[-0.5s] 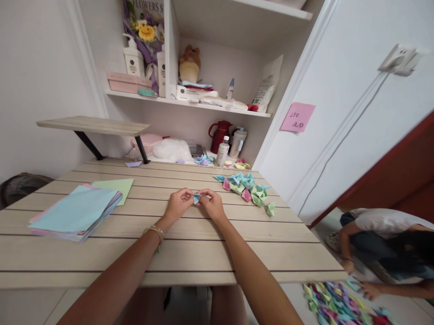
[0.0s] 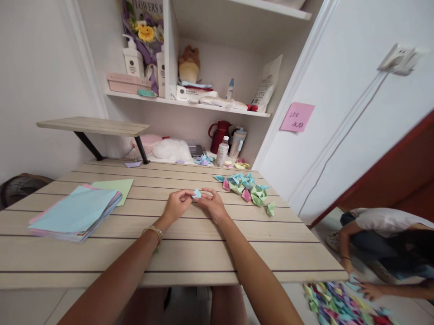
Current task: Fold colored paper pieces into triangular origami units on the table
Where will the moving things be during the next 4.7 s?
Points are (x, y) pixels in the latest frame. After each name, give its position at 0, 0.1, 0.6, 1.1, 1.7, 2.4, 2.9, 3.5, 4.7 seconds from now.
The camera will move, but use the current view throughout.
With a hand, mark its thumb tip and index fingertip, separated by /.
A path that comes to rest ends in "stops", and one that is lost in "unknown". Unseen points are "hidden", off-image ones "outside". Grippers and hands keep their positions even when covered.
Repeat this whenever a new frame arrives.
right hand: (198, 200)/(203, 190) (197, 201)/(202, 191) (195, 207)/(199, 197) (193, 207)/(193, 195) (201, 201)/(196, 197) (192, 205)/(189, 200) (196, 200)/(198, 197) (197, 199)/(197, 194) (199, 200)/(197, 200)

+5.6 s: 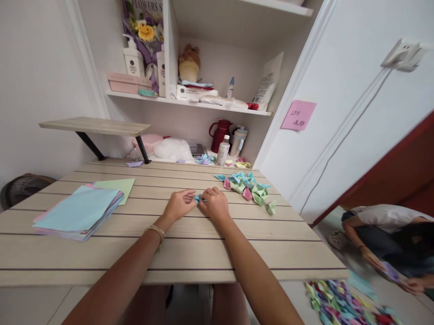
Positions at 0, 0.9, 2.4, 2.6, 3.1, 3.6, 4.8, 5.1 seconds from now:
small folded blue paper boat: (198, 198) (195, 194) (196, 193) (197, 192) (197, 193) (198, 197) (238, 193) (238, 193)
left hand: (195, 202)/(196, 193) (195, 196)/(191, 197) (191, 190)/(194, 190) (191, 191)/(192, 187) (193, 193)/(193, 187) (193, 195)/(194, 190) (185, 195)/(189, 193) (187, 196)/(189, 193)
right hand: (201, 200)/(200, 200) (197, 200)/(198, 197) (207, 192)/(204, 189) (206, 194)/(204, 193) stops

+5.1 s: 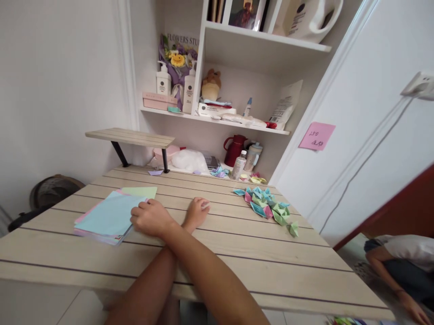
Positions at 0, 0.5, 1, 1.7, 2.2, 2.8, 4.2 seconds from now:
light blue paper sheet: (112, 214) (115, 215) (212, 203) (223, 200) (216, 197) stops
left hand: (208, 208)/(210, 204) (209, 209)/(210, 206) (212, 205)/(206, 188) (217, 206)/(208, 194) (214, 203)/(210, 200) (211, 201)/(209, 197) (218, 206)/(215, 203)
right hand: (136, 221)/(140, 224) (133, 223)/(128, 226) (236, 213)/(226, 205) (233, 205)/(240, 194) unknown

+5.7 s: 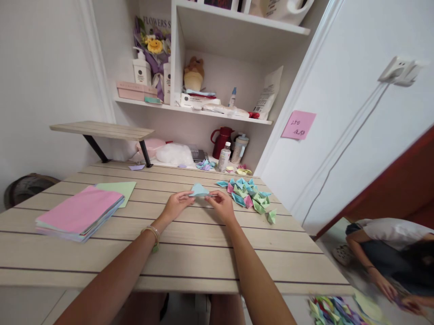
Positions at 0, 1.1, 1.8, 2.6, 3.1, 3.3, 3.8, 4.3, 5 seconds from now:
light blue paper sheet: (199, 190) (198, 196) (199, 199) (200, 205) (199, 209) (195, 205) (199, 199) (200, 203) (197, 198)
right hand: (207, 199)/(208, 197) (204, 199)/(204, 193) (207, 199)/(200, 197) (205, 203)/(204, 197) (204, 207)/(200, 203) (202, 209)/(198, 203) (206, 203)/(205, 203) (207, 199)/(207, 193) (203, 203)/(201, 198)

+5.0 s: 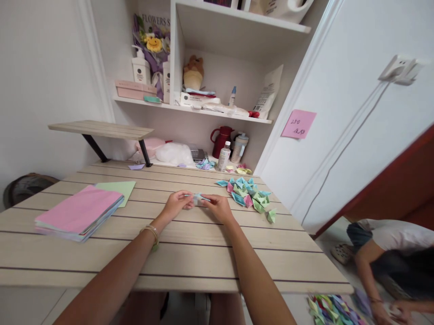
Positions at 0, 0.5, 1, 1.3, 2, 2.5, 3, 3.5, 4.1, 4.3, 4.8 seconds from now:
light blue paper sheet: (197, 198) (195, 198) (198, 199) (198, 200) (195, 198) (197, 201) (197, 200) (195, 207) stops
left hand: (193, 198)/(192, 197) (194, 202)/(193, 193) (195, 200)/(196, 196) (195, 200)/(193, 200) (195, 203)/(195, 197) (196, 204)/(196, 197) (196, 203)/(195, 196) (196, 204)/(198, 206) (193, 198)/(194, 200) (194, 200)/(195, 201) (194, 201)/(195, 203)
right hand: (203, 203)/(201, 197) (204, 200)/(200, 197) (204, 197)/(203, 196) (203, 200)/(203, 201) (201, 203)/(199, 199) (202, 201)/(199, 197) (201, 202)/(202, 197) (200, 204)/(198, 203) (199, 206)/(197, 207) (198, 204)/(198, 203) (198, 206)/(197, 199)

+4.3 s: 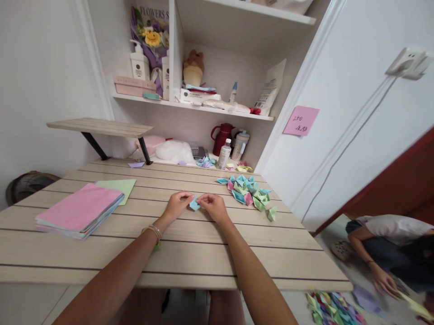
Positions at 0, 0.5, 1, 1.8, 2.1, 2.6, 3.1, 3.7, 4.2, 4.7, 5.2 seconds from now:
light blue paper sheet: (195, 204) (194, 204) (193, 206) (191, 205) (191, 204) (191, 206) (196, 204) (195, 199) (194, 196) (210, 188) (249, 181)
left hand: (195, 198)/(195, 199) (194, 199)/(195, 201) (195, 199)/(196, 202) (191, 198)/(193, 201) (191, 197)/(192, 201) (189, 195)/(190, 196) (195, 206)/(195, 201) (194, 201)/(193, 199) (190, 195)/(190, 192) (183, 191)/(186, 188) (184, 198)/(187, 191)
right hand: (198, 202)/(198, 201) (198, 204)/(197, 197) (197, 204)/(195, 203) (194, 206)/(194, 203) (194, 207)/(195, 203) (196, 205)/(195, 205) (198, 204)/(196, 204) (197, 204)/(198, 200) (205, 198)/(204, 198) (217, 194)/(216, 193) (248, 182)/(250, 178)

